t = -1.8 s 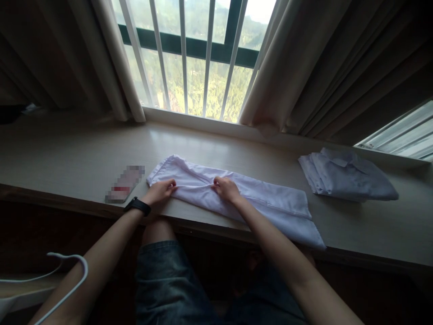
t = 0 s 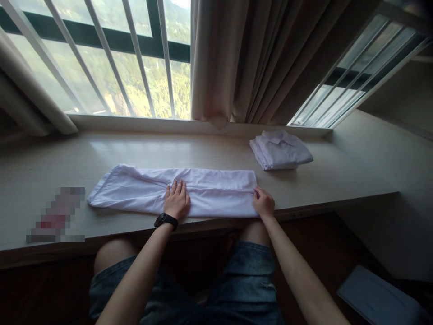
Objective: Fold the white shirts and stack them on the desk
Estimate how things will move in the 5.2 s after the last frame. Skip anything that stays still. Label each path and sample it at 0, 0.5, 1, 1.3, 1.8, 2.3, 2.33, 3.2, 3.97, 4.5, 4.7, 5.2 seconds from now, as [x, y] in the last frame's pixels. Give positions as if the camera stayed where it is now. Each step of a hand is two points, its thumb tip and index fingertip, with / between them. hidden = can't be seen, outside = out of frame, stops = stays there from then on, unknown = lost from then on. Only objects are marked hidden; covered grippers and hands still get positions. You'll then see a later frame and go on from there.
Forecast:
white collared shirt: [177, 190] [178, 191] [177, 191] [177, 192] [177, 192] [177, 192] [177, 192] [179, 193] [185, 195] [165, 192] [162, 192] [161, 192]
left hand: [188, 194]/[185, 182] [187, 194]/[183, 182] [185, 194]/[181, 182] [186, 195]/[187, 184] [189, 194]/[189, 184] [191, 195]/[192, 184] [191, 195]/[193, 184] [207, 194]/[208, 183] [192, 193]/[192, 182] [190, 193]/[190, 183] [187, 197]/[192, 185] [185, 196]/[190, 186]
right hand: [257, 194]/[252, 188] [259, 194]/[253, 191] [254, 187]/[259, 189] [254, 189]/[259, 192] [254, 188]/[256, 189] [252, 188]/[254, 186] [252, 188]/[254, 185] [254, 191]/[257, 191] [260, 184]/[260, 185] [203, 169]/[206, 168] [184, 177]/[187, 177] [185, 198]/[186, 188]

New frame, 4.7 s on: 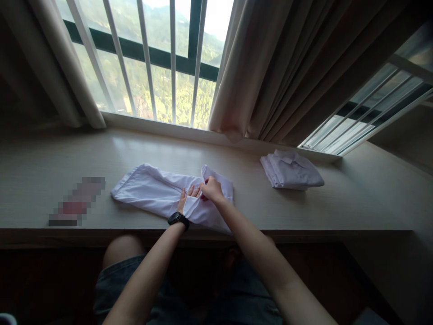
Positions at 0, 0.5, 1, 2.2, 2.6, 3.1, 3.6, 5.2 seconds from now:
white collared shirt: [177, 194] [176, 194] [178, 194] [183, 211] [182, 211] [180, 211] [179, 211] [215, 206]
left hand: [200, 202]/[205, 191] [198, 201]/[204, 192] [194, 205]/[196, 191] [124, 229]/[120, 228] [140, 231]/[135, 231] [133, 226]/[131, 223] [132, 228]/[131, 222] [203, 234]/[210, 216]
right hand: [201, 182]/[203, 183] [200, 202]/[200, 194] [198, 207]/[196, 196] [194, 204]/[195, 196] [196, 204]/[193, 195] [189, 204]/[187, 196] [181, 207]/[180, 200] unknown

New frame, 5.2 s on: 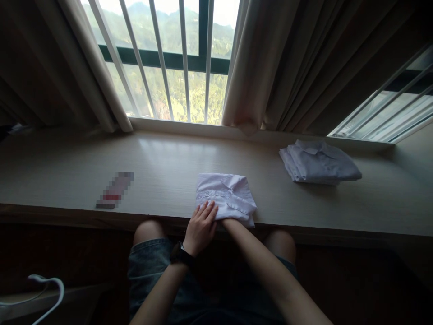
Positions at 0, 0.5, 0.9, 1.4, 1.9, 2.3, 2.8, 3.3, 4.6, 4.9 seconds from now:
left hand: [214, 222]/[220, 206] [209, 223]/[217, 212] [210, 225]/[217, 213] [217, 229]/[221, 216] [231, 236]/[235, 218] [214, 197]/[217, 186] [218, 189]/[221, 178] [211, 184]/[208, 174] [205, 184]/[202, 178] [205, 185]/[203, 179]

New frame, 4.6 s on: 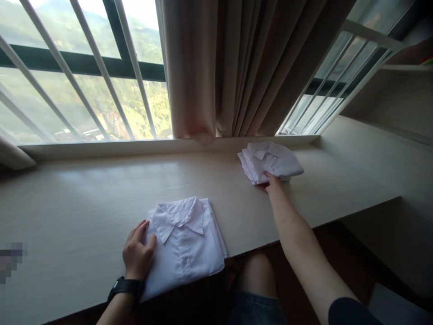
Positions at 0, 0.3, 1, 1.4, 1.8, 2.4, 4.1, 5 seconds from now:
white collared shirt: [183, 244] [183, 244] [183, 244] [183, 244] [182, 243] [183, 241] hidden [245, 164]
stack of white shirts: hidden hidden [84, 178] [56, 204] [60, 199] [70, 202] stops
white long-sleeved shirt: hidden hidden [88, 162] [60, 188] [62, 185] [72, 186] stops
left hand: [152, 232]/[150, 222] [152, 233]/[151, 223] [151, 239]/[151, 227] [150, 241]/[150, 227] [92, 225]/[90, 208] [128, 245]/[123, 230] [163, 248]/[161, 228] [160, 248]/[159, 232]

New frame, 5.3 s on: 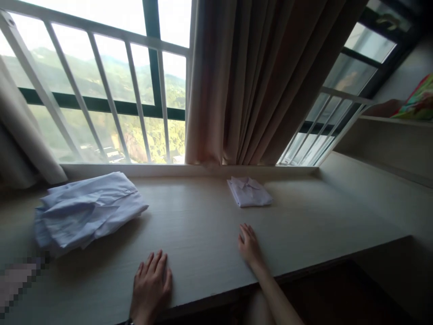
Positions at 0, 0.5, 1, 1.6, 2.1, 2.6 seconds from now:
white long-sleeved shirt: [95, 204] [101, 204] [106, 199] [125, 166] [190, 203] [197, 210]
left hand: [168, 268]/[170, 253] [123, 214]/[122, 218] [127, 184]/[126, 185] [63, 74]/[65, 83] [172, 144]/[182, 139] [142, 177]/[135, 187]
right hand: [242, 235]/[241, 225] [242, 248]/[242, 239] [242, 247]/[240, 239] [241, 248]/[241, 239] [192, 250]/[206, 212] [233, 186]/[235, 181]

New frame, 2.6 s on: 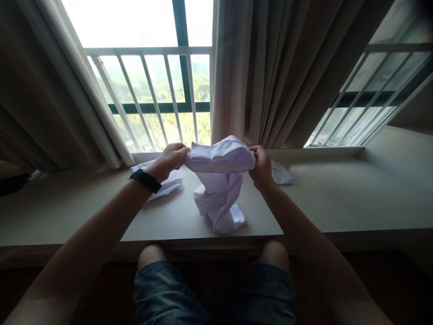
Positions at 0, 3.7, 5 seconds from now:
white long-sleeved shirt: [220, 176] [229, 227] [228, 235]
left hand: [191, 149]/[189, 154] [173, 184]/[173, 188] [246, 217]/[257, 207]
right hand: [242, 155]/[245, 153] [283, 180]/[284, 182] [264, 248]/[262, 245]

